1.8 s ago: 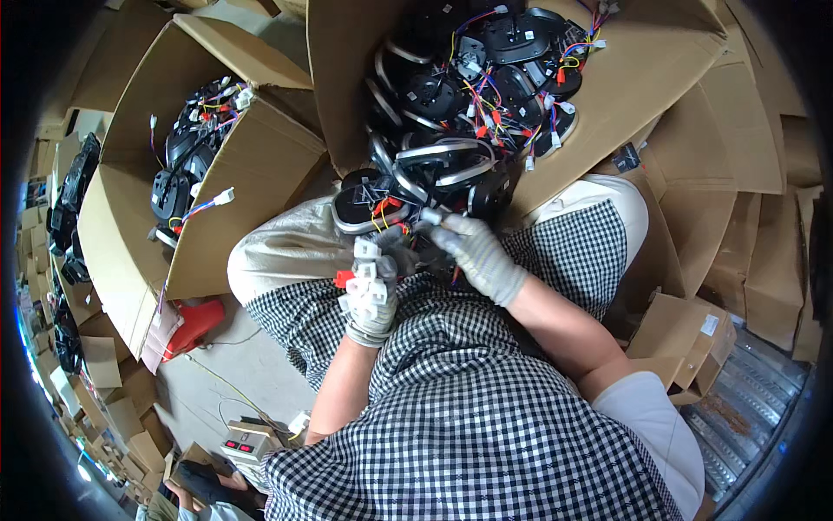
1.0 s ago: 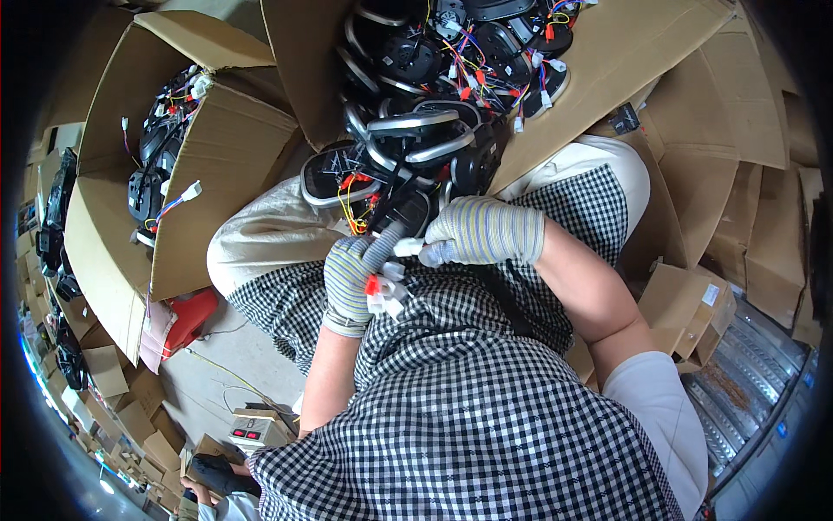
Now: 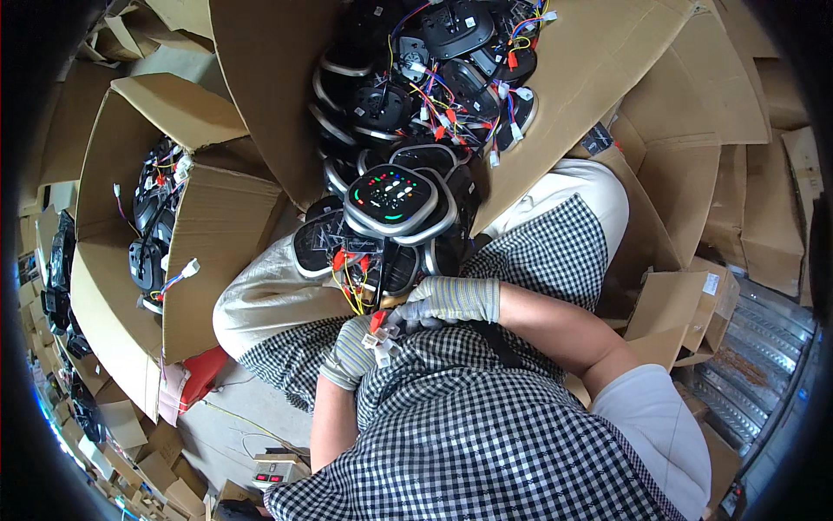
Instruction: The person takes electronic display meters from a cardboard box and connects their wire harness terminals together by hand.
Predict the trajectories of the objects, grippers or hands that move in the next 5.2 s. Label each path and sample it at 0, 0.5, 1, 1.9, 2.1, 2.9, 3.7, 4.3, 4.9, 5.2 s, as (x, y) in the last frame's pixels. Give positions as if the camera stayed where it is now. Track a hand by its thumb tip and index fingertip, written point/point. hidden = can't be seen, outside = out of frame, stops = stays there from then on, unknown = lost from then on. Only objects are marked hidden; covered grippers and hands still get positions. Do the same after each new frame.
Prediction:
test cable with white connector: (398, 317) (481, 108) (382, 269) (389, 263) (402, 276) (412, 281) (433, 280) (474, 293) (346, 312) (252, 391)
bunch of black display meters with wires: (371, 234) (377, 219) (361, 225) (367, 220) (367, 224) (368, 223) (382, 211) (327, 219) (106, 257) (158, 233)
left hand: (391, 332)/(390, 328) (367, 315)/(374, 301) (335, 285)/(325, 275) (368, 292)/(364, 278) (374, 293)/(372, 280) (388, 308)/(393, 284) (414, 304)/(413, 278) (165, 262)/(175, 206) unknown
right hand: (397, 315)/(399, 326) (479, 68)/(473, 73) (387, 289)/(386, 283) (398, 272)/(400, 262) (416, 275)/(427, 265) (432, 280)/(435, 274) (435, 279)/(427, 284) (487, 277)/(473, 288) (497, 296)/(474, 320) (300, 438)/(284, 431)

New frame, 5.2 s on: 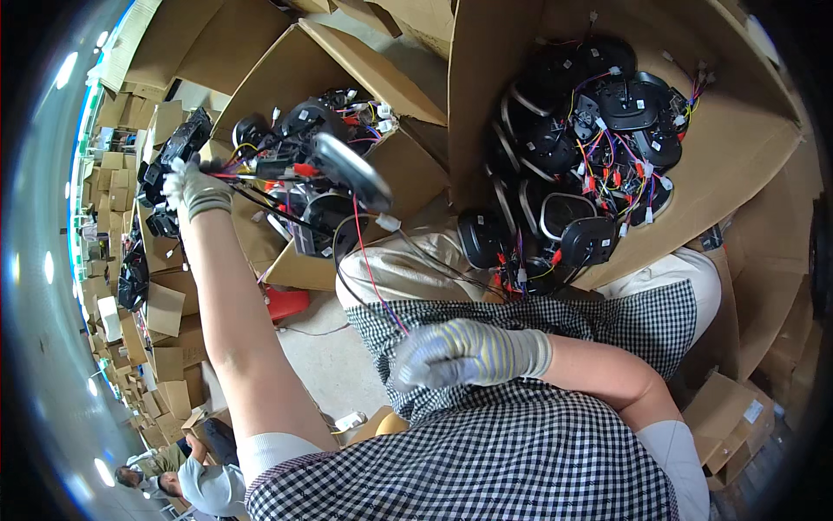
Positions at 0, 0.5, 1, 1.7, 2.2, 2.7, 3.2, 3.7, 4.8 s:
test cable with white connector: (401, 332) (498, 285) (443, 292) (757, 318) (552, 281) (532, 275) (507, 298) (502, 325) (693, 242)
bunch of black display meters with wires: (312, 169) (277, 176) (315, 157) stops
bunch of black display meters with wires: (484, 238) (484, 238) (484, 238) (483, 234) (485, 242) (489, 240) (498, 238) (499, 229) (503, 230)
left hand: (183, 151)/(191, 152) (114, 143)/(118, 147) (250, 115)/(238, 116) (502, 276)/(505, 270) (479, 229)/(472, 225) (452, 232)/(453, 221) (498, 299)/(501, 278) (495, 329)/(500, 318) (484, 287)/(486, 274)
right hand: (432, 388)/(406, 380) (590, 347)/(552, 353) (446, 312)/(433, 300) (795, 296)/(795, 271) (553, 294)/(560, 294) (533, 287)/(525, 298) (515, 300)/(508, 322) (523, 327)/(529, 324) (686, 254)/(688, 261)

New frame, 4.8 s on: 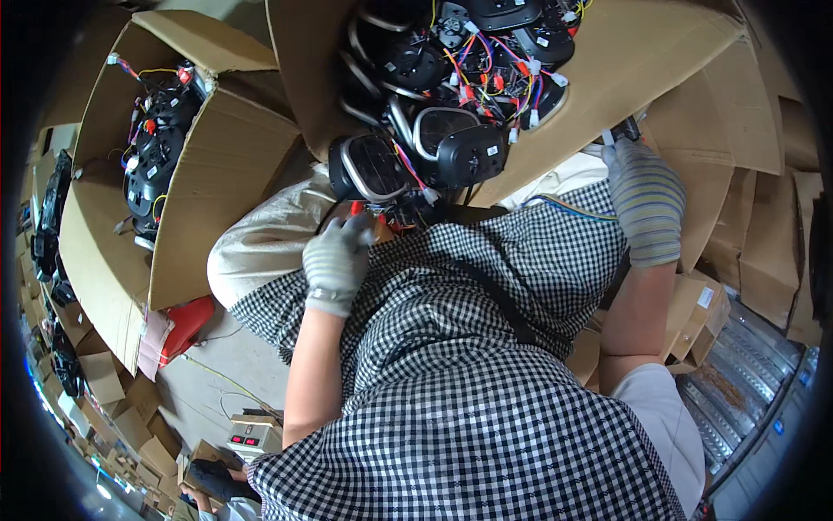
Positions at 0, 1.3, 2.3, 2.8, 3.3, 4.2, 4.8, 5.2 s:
test cable with white connector: (608, 138) (386, 258) (426, 198) (398, 136) (407, 180) (386, 259) (380, 281) (377, 252)
bunch of black display meters with wires: (368, 167) (373, 154) (375, 148) (366, 142) (369, 145) (384, 151) (373, 152) (391, 146)
left hand: (363, 236)/(362, 221) (385, 272)/(382, 249) (337, 250)/(335, 237) (352, 230)/(353, 210) (377, 234)/(378, 224) (379, 268)/(382, 261) (375, 291)/(372, 282) (365, 266)/(360, 258)
right hand: (602, 152)/(605, 160) (389, 259)/(403, 276) (416, 228)/(425, 221) (407, 140)/(390, 155) (414, 190)/(413, 209) (399, 267)/(400, 267) (388, 211)/(390, 188) (382, 262)/(389, 258)

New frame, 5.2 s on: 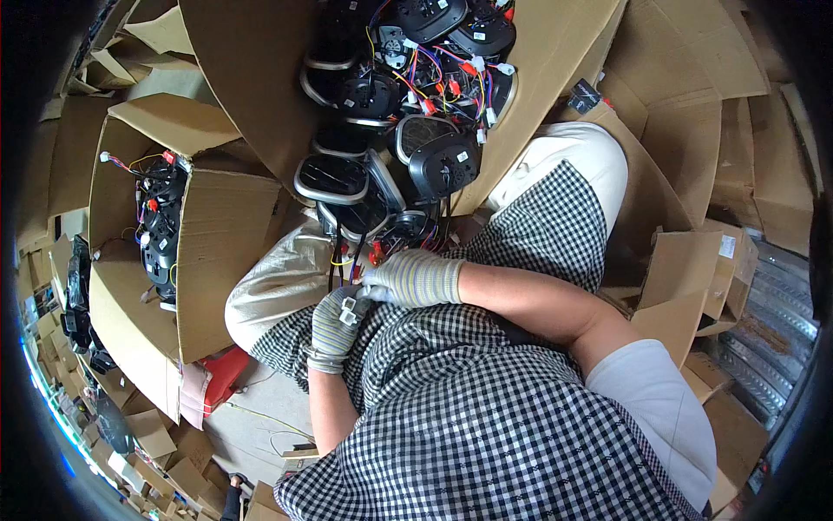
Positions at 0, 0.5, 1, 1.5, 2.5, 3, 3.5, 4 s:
test cable with white connector: (364, 287) hidden hidden hidden (373, 224) (373, 238) (364, 257) (363, 256)
bunch of black display meters with wires: (349, 190) (349, 224) (356, 202) (356, 175) (353, 181) (363, 183) (368, 182) (377, 181)
left hand: (360, 301)/(355, 294) (366, 274)/(365, 263) (370, 246)/(370, 246) (348, 225)/(351, 219) (351, 262)/(343, 243) (352, 262)/(349, 251) (362, 267)/(353, 244) (358, 270)/(350, 250)
right hand: (369, 295)/(378, 289) (463, 213)/(465, 208) (469, 74)/(456, 60) (410, 245)/(404, 242) (386, 229)/(383, 228) (373, 240)/(377, 247) (370, 246)/(374, 266) (364, 257)/(371, 258)

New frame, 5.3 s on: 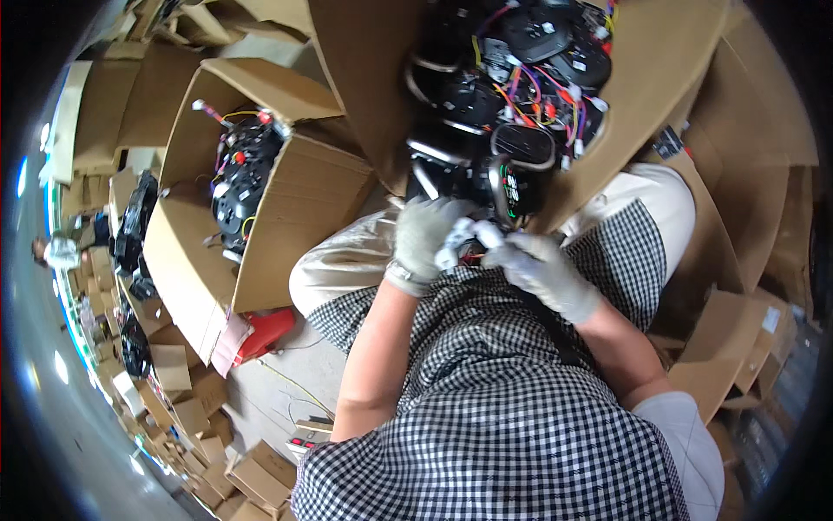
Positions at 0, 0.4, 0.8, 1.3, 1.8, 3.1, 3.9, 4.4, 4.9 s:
test cable with white connector: (488, 234) (515, 297) hidden hidden hidden (513, 194) hidden hidden (452, 258)
bunch of black display meters with wires: (471, 176) (414, 196) (208, 195) (237, 189) stops
black display meter with silver rim: hidden hidden (516, 199) (516, 199) (516, 199) (486, 172) (499, 216) (503, 193) (457, 206)
black display meter with silver rim: hidden hidden (436, 193) (436, 193) (436, 193) (437, 85) (434, 96) stops
left hand: (476, 241)/(469, 213) (155, 166)/(163, 145) (125, 191)/(146, 181) (401, 228)/(397, 204) (488, 241)/(471, 226) (431, 170)/(428, 152) (453, 234)/(454, 220) (434, 285)/(425, 266) (447, 268)/(438, 251)
right hand: (498, 248)/(491, 268) (520, 303)/(523, 307) (516, 242)/(520, 243) (524, 235)/(527, 226) (515, 227)/(527, 220) (515, 202)/(520, 200) (477, 245)/(471, 243) (476, 250)/(477, 242) (454, 256)/(461, 274)

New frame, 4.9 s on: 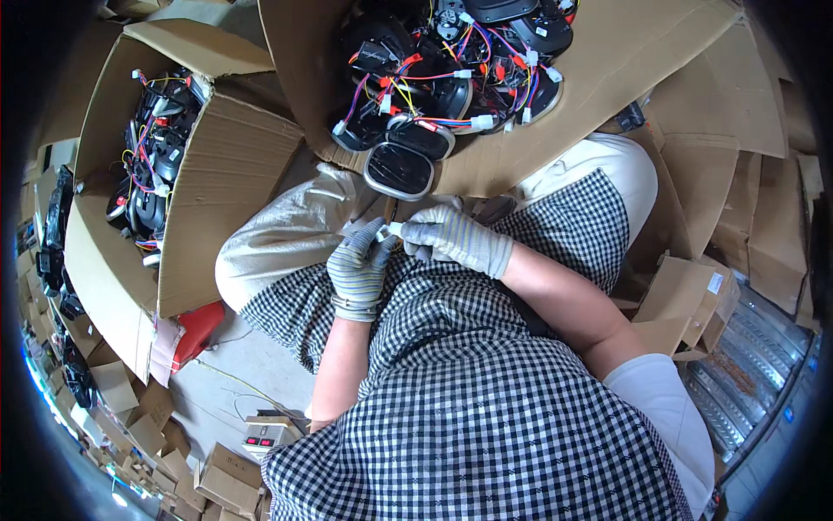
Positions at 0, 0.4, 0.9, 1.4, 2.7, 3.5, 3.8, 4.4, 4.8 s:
test cable with white connector: (397, 229) (393, 240) (396, 245) (396, 244) (351, 202) (400, 228) (405, 253) (403, 252) (375, 234)
black display meter with silver rim: (377, 49) (377, 49) (377, 49) (377, 49) (414, 98) (417, 137) (421, 135) (406, 134) (373, 137)
left hand: (389, 240)/(378, 222) (386, 245)/(383, 227) (393, 248)/(388, 232) (391, 247)/(390, 231) (342, 233)/(341, 218) (391, 245)/(386, 228) (412, 260)/(405, 240) (419, 261)/(415, 239) (394, 237)/(394, 229)
right hand: (399, 226)/(407, 246) (400, 234)/(414, 258) (397, 239)/(401, 260) (398, 240)/(401, 258) (370, 211)/(366, 200) (402, 233)/(410, 245) (405, 246)/(408, 261) (390, 157)/(402, 124) (405, 232)/(415, 243)

